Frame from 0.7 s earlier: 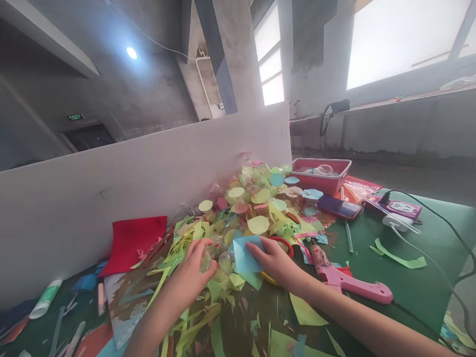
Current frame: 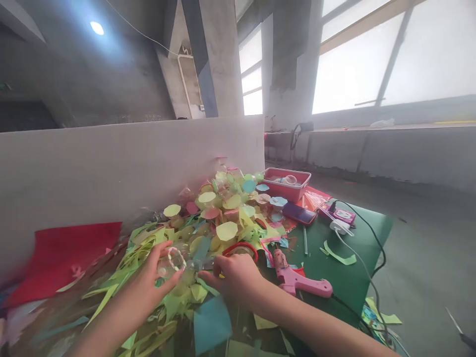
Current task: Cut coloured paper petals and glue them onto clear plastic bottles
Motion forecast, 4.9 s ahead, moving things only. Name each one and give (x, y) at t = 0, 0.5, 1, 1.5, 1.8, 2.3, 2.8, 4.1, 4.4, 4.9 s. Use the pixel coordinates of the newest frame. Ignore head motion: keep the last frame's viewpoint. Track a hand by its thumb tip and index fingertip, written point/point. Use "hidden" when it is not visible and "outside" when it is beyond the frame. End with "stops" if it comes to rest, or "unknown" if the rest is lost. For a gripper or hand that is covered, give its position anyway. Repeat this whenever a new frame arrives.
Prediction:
small clear plastic bottle: (182, 267) (195, 262) (228, 286) (230, 290) (233, 290) (231, 291) (231, 291) (235, 291) (239, 296) (239, 297)
pink hot glue gun: (293, 280) (293, 280) (290, 278) (308, 263) (300, 278) (292, 287) (292, 286) (296, 276) (297, 280) (296, 282)
right hand: (201, 275)/(218, 277) (292, 261)/(292, 266) (305, 287)/(297, 274) (307, 279)/(298, 271) (296, 290)/(285, 290) (289, 299)/(269, 285) (290, 300)/(276, 294) (296, 283)/(297, 309) (293, 293)/(294, 308) (290, 295)/(294, 311)

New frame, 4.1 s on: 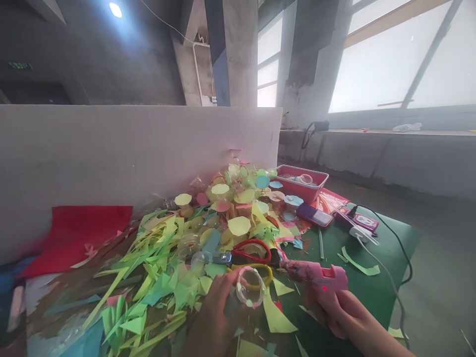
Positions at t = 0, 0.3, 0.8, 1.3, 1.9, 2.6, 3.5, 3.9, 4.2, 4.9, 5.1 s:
small clear plastic bottle: (249, 289) (253, 295) (253, 295) (246, 283) (252, 292) (255, 299) (253, 288) (253, 290) (252, 288) (220, 249) (217, 247)
pink hot glue gun: (320, 282) (318, 286) (317, 287) (316, 284) (317, 290) (315, 292) (313, 295) (311, 295) (310, 294) (333, 246) (316, 251)
left hand: (251, 297)/(247, 274) (253, 307)/(249, 286) (253, 307)/(249, 286) (246, 293)/(240, 276) (254, 300)/(251, 276) (256, 307)/(256, 283) (251, 295)/(248, 276) (252, 297)/(249, 276) (251, 294)/(248, 276) (217, 254)/(215, 245) (213, 251)/(211, 241)
right hand: (319, 289)/(313, 315) (313, 298)/(309, 313) (309, 300)/(309, 316) (313, 296)/(306, 313) (308, 301)/(291, 301) (305, 303)/(304, 318) (306, 312)/(294, 316) (303, 316)/(305, 326) (303, 311)/(306, 326) (327, 257)/(327, 253) (326, 260)/(322, 252)

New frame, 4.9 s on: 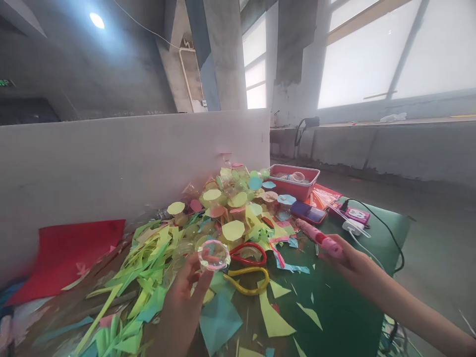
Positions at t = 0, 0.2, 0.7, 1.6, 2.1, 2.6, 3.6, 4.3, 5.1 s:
light blue paper square: (219, 321) (219, 321) (219, 321) (209, 340) (211, 279) (199, 286) (191, 286) (192, 327) (199, 332)
small clear plastic bottle: (213, 258) (210, 256) (194, 248) (172, 286) (199, 297) (200, 295) (195, 295) (194, 327) (198, 333)
pink hot glue gun: (326, 243) (310, 250) (299, 255) (305, 261) stops
left hand: (209, 264)/(208, 254) (205, 261)/(204, 250) (192, 251)/(191, 244) (169, 295)/(168, 289) (197, 307)/(190, 293) (207, 308)/(199, 297) (206, 304)/(201, 298) (192, 337)/(196, 311) (193, 340)/(203, 320)
right hand: (321, 255)/(321, 251) (320, 258)/(316, 249) (311, 259)/(306, 247) (223, 302)/(220, 309) (221, 258)/(229, 264) (214, 269)/(221, 276) (204, 304)/(206, 314) (227, 262)/(223, 270) (217, 282)/(216, 294)

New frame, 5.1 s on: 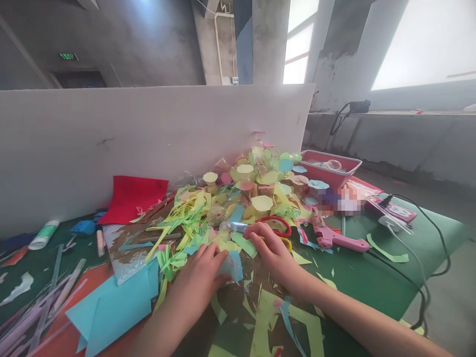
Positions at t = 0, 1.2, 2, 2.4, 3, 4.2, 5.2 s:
light blue paper square: (233, 266) (231, 236) (231, 237) stops
small clear plastic bottle: (228, 269) (227, 244) stops
left hand: (225, 272)/(232, 262) (231, 253)/(221, 239) (232, 256)/(217, 244) (233, 258)/(219, 245) (232, 251)/(219, 245) (230, 249)/(218, 241) (233, 256)/(220, 248)
right hand: (252, 233)/(248, 243) (236, 250)/(242, 266) (236, 252)/(242, 265) (236, 253)/(244, 265) (236, 256)/(241, 266) (238, 255)/(240, 267) (241, 256)/(243, 269)

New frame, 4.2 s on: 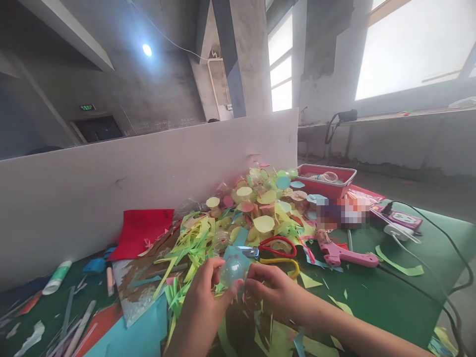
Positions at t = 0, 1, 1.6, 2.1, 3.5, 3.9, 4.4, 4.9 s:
left hand: (236, 276)/(224, 269) (240, 284)/(227, 277) (235, 278)/(224, 272) (236, 277)/(225, 271) (231, 275)/(221, 271) (232, 277)/(223, 267) (239, 281)/(227, 273) (243, 285)/(231, 276)
right hand: (245, 282)/(248, 295) (248, 283)/(251, 297) (247, 282)/(251, 294) (251, 283)/(255, 292) (252, 285)/(263, 292) (246, 280)/(255, 295) (245, 303)/(227, 274) (263, 303)/(235, 255)

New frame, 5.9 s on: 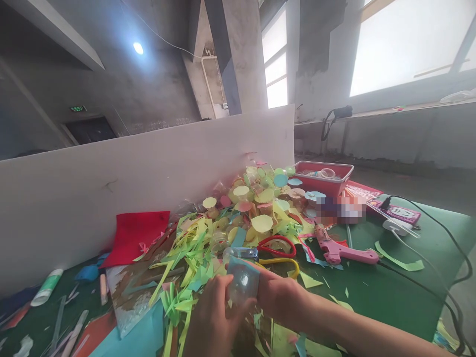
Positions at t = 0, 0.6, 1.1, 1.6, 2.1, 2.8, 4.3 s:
light blue paper square: (244, 278) (239, 274) (244, 296) (237, 287) (221, 270) (207, 264) (204, 263)
small clear plastic bottle: (240, 286) (236, 279) (241, 301) (233, 291) (218, 275) (205, 271) (203, 268)
red and yellow scissors: (269, 255) (269, 255) (269, 255) (266, 252) (264, 252) (254, 269) (252, 284)
left hand: (250, 297)/(234, 283) (237, 286)/(228, 276) (242, 304)/(240, 293) (231, 293)/(229, 278) (224, 279)/(210, 282) (213, 275)/(195, 275) (211, 273)/(194, 281)
right hand: (265, 303)/(239, 280) (267, 273)/(250, 243) (271, 252)/(261, 240) (277, 257)/(269, 252) (276, 261)/(264, 245) (246, 297)/(249, 267) (250, 311)/(257, 291)

